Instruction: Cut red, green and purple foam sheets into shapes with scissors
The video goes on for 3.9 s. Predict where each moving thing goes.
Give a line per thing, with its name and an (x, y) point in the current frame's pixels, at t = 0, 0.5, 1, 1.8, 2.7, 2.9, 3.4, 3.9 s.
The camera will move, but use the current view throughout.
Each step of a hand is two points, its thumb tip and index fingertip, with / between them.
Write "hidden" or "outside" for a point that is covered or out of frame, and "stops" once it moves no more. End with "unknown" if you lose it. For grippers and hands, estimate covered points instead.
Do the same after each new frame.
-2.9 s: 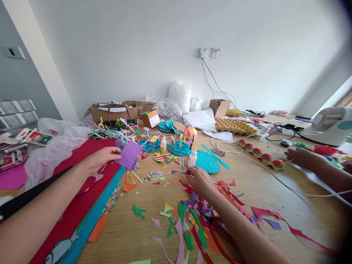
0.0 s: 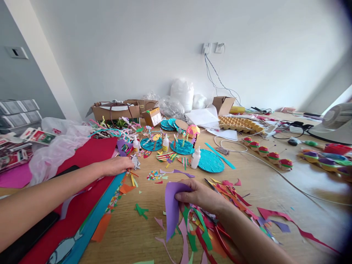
light green strip: (135, 181) (132, 179) (135, 178) (135, 178) (135, 178) (135, 178) (135, 178) (144, 167)
thin orange strip: (133, 174) (128, 176) (128, 171) (139, 175) (141, 158) (140, 160) (133, 172) (137, 161)
left hand: (126, 167)/(129, 173) (128, 168)/(127, 174) (128, 165)/(130, 168) (127, 173)/(136, 174) (133, 159)/(135, 160) (129, 159)/(132, 162) (127, 166)/(129, 170) (129, 159)/(128, 162)

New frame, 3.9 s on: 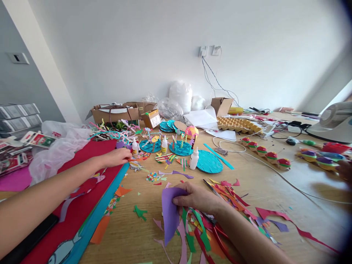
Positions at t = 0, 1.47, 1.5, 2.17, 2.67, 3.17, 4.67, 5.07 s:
purple foam sheet: (171, 210) (171, 210) (171, 210) (170, 211) (170, 210) (176, 175) (142, 156) (123, 143)
thin orange strip: (136, 163) (144, 162) (145, 161) (147, 166) (147, 166) hidden hidden hidden
left hand: (128, 161)/(127, 164) (140, 166)/(143, 161) (141, 165)/(143, 160) (123, 158)/(126, 155) (124, 159)/(126, 154) (150, 155)/(152, 159) (150, 158)/(144, 153) (133, 148)/(127, 146)
right hand: (172, 205)/(174, 207) (174, 205)/(175, 208) (174, 205)/(175, 207) (173, 206)/(174, 207) (173, 206)/(175, 208) (181, 171)/(183, 175) (231, 224)/(231, 228) (229, 240)/(235, 243)

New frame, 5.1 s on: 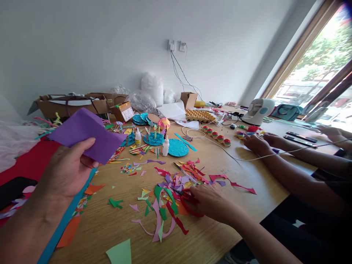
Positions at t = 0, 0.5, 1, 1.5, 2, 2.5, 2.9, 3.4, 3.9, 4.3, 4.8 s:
purple foam sheet: (86, 136) (92, 135) (121, 153) (132, 164) (115, 146) (111, 145) (119, 150) (121, 152) (126, 157) (127, 158) (130, 161)
red-handled scissors: (187, 201) (192, 202) (173, 161) (153, 147) (162, 164) (152, 181) (153, 180) (153, 181) (156, 181) stops
left hand: (99, 140)/(92, 139) (102, 137)/(97, 134) (125, 156)/(122, 159) (134, 164)/(136, 162) (127, 153)/(123, 155) (127, 152)/(126, 152) (132, 157)/(132, 155) (135, 158)/(136, 159) (139, 163)/(141, 170) (139, 164)/(140, 171) (141, 166)/(141, 175)
right hand: (191, 201)/(195, 202) (196, 206)/(196, 208) (164, 165)/(162, 161) (139, 153)/(147, 145) (151, 162)/(154, 167) (144, 177)/(149, 185) (144, 178)/(150, 186) (144, 180)/(158, 188) (148, 179)/(150, 187) (147, 178)/(150, 188) (151, 184)/(153, 189)

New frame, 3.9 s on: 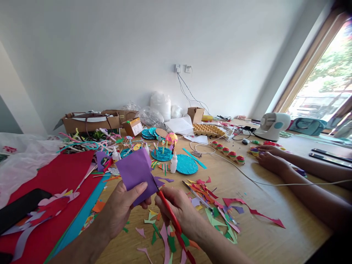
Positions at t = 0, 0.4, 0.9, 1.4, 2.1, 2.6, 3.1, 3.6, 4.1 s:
purple foam sheet: (136, 175) (137, 176) (140, 179) (143, 182) (145, 185) (146, 187) (150, 190) (154, 196) (158, 205)
red-handled scissors: (164, 202) (164, 201) (166, 202) (167, 202) (168, 203) (169, 203) (172, 204) (172, 208) (174, 210)
left hand: (148, 182)/(150, 190) (148, 183)/(149, 190) (150, 186)/(150, 195) (151, 188)/(151, 198) (155, 192)/(153, 201) (156, 193)/(155, 201) (160, 196)/(158, 204) (163, 203)/(161, 208) (168, 212)/(165, 218)
right hand: (156, 200)/(159, 209) (156, 198)/(158, 211) (159, 206)/(162, 212) (157, 202)/(161, 209) (158, 199)/(162, 209) (159, 198)/(163, 210) (161, 196)/(165, 210) (161, 198)/(166, 210) (163, 203)/(170, 215)

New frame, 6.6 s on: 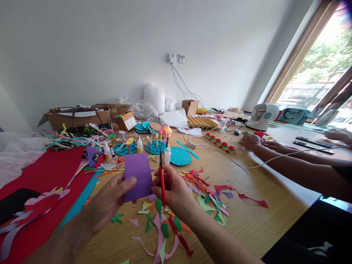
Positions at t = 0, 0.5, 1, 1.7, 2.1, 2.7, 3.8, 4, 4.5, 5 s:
purple foam sheet: (138, 176) (128, 162) (129, 162) (132, 165) (134, 167) (135, 169) (139, 174) (139, 175) (134, 171) (140, 175)
red-handled scissors: (162, 182) (165, 193) (163, 202) (162, 201) (162, 200) (162, 200) (163, 201) stops
left hand: (140, 175)/(146, 177) (143, 171)/(140, 169) (145, 170)/(143, 168) (147, 171)/(145, 170) (148, 173)/(149, 171) (148, 176)/(150, 174) (152, 182)/(152, 180) (153, 182)/(152, 181) (149, 179)/(147, 179) (154, 183)/(152, 183)
right hand: (152, 190)/(156, 178) (156, 196)/(160, 198) (154, 198)/(160, 209) (155, 195)/(162, 208) (154, 195)/(161, 207) (155, 194)/(162, 206) (153, 195)/(157, 207) (153, 196)/(157, 208) (156, 199)/(160, 210) (155, 197)/(157, 209)

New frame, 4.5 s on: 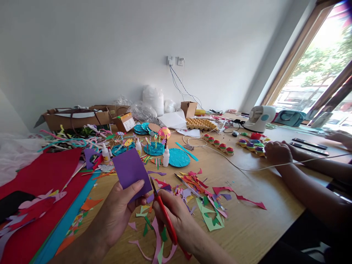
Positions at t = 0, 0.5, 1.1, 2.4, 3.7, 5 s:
purple foam sheet: (132, 173) (138, 177) (135, 175) (108, 163) (115, 167) (122, 173)
red-handled scissors: (161, 205) (163, 206) (166, 200) (147, 207) (147, 206) (149, 204)
left hand: (147, 182)/(144, 182) (152, 186)/(150, 186) (149, 183)/(147, 183) (127, 174)/(123, 173) (133, 179)/(133, 177) (137, 186)/(138, 186)
right hand: (153, 201)/(158, 213) (153, 200)/(155, 212) (156, 194)/(159, 208) (141, 202)/(145, 215) (140, 201)/(146, 211) (142, 198)/(148, 211)

